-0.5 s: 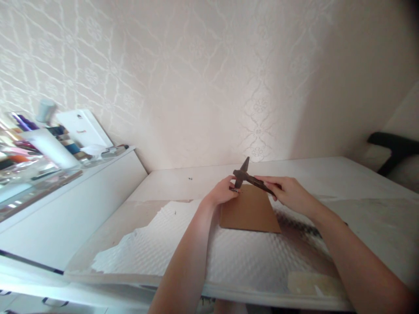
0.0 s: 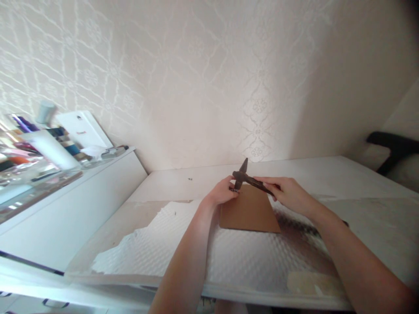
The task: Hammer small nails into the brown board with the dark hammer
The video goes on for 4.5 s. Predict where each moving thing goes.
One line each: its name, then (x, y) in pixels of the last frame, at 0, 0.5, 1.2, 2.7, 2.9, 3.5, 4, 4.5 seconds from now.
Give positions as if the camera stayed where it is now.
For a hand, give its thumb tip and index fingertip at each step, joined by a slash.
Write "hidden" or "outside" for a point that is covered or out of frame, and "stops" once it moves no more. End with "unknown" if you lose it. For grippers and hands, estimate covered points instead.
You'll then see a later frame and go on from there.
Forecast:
dark hammer: (265, 188) (265, 189) (267, 183) (300, 188) stops
small metal nail: hidden hidden hidden hidden hidden (196, 175) (211, 170) (242, 185)
left hand: (238, 196)/(241, 181) (238, 196)/(241, 181) (237, 195)/(239, 181) (203, 179)/(197, 176) (201, 178)/(196, 179) (195, 176)/(197, 170) (213, 169)/(215, 166) (243, 186)/(244, 185)
right hand: (265, 184)/(252, 180) (265, 184)/(253, 180) (267, 179)/(256, 173) (286, 183)/(285, 174) (285, 182)/(284, 174) (285, 183)/(283, 174) stops

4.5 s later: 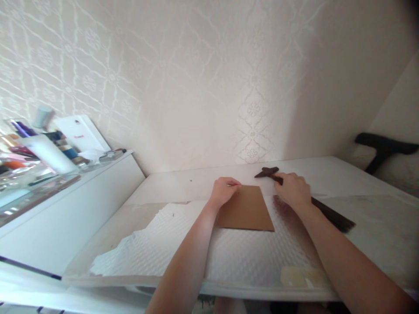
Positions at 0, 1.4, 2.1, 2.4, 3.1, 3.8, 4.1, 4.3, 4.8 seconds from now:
dark hammer: (295, 188) (295, 189) (283, 179) (278, 183) (277, 180) (277, 180) (277, 181) (276, 181) (272, 185)
left hand: (239, 187)/(241, 186) (235, 190)/(238, 190) (233, 183)/(237, 190) (231, 179)/(237, 188) (240, 191)/(240, 190) (236, 189)/(237, 189) (237, 191)/(237, 191) stops
right hand: (279, 182)/(276, 176) (280, 183)/(278, 176) (282, 174)/(280, 165) (266, 179)/(263, 172) (266, 178)/(263, 172) (265, 178)/(263, 172) (266, 178)/(263, 173) (265, 179)/(262, 174) (260, 184)/(254, 179)

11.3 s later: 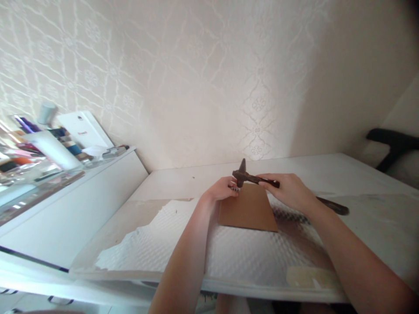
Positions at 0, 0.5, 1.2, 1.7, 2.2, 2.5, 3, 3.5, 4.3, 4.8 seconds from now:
left hand: (237, 196)/(241, 190) (237, 196)/(241, 190) (237, 196)/(242, 189) (238, 196)/(242, 190) (237, 196)/(241, 190) (240, 200)/(242, 189) (242, 202)/(243, 187) (245, 198)/(242, 184) stops
right hand: (263, 183)/(255, 178) (262, 184)/(255, 179) (265, 181)/(258, 180) (264, 183)/(256, 181) (264, 182)/(257, 180) (265, 181)/(259, 180) (268, 179)/(264, 178) (266, 179)/(261, 178) (263, 181)/(259, 179) (262, 182)/(256, 177)

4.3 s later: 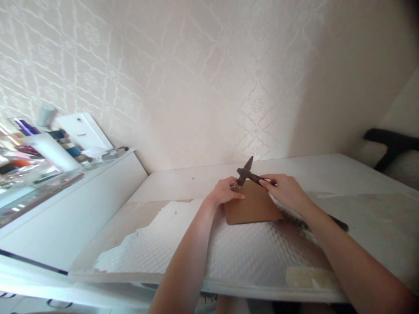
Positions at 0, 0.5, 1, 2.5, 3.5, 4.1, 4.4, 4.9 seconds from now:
left hand: (245, 199)/(241, 186) (245, 199)/(243, 184) (244, 198)/(242, 186) (241, 197)/(240, 185) (233, 189)/(236, 181) stops

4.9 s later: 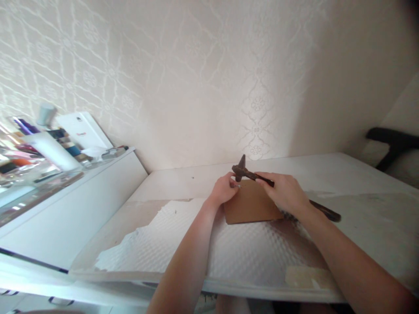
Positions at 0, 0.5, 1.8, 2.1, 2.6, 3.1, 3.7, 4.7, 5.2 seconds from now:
dark hammer: (272, 183) (271, 184) (271, 184) (271, 184) (288, 175) (298, 185) (301, 188) (304, 190) (304, 190)
small metal nail: (193, 178) (193, 178) (193, 178) (193, 178) (193, 178) hidden hidden (216, 174) (242, 183)
left hand: (235, 188)/(238, 179) (236, 189)/(238, 179) (236, 188)/(238, 179) (236, 188)/(238, 180) (236, 189)/(237, 178) (209, 178)/(210, 175) (197, 182)/(199, 181) (219, 172)/(219, 172) (242, 182)/(244, 183)
right hand: (259, 181)/(254, 174) (259, 182)/(254, 175) (259, 182)/(253, 175) (259, 182)/(253, 174) (276, 170)/(277, 163) (285, 179)/(287, 173) (281, 179)/(283, 173) (246, 198)/(245, 181) (246, 201)/(242, 187)

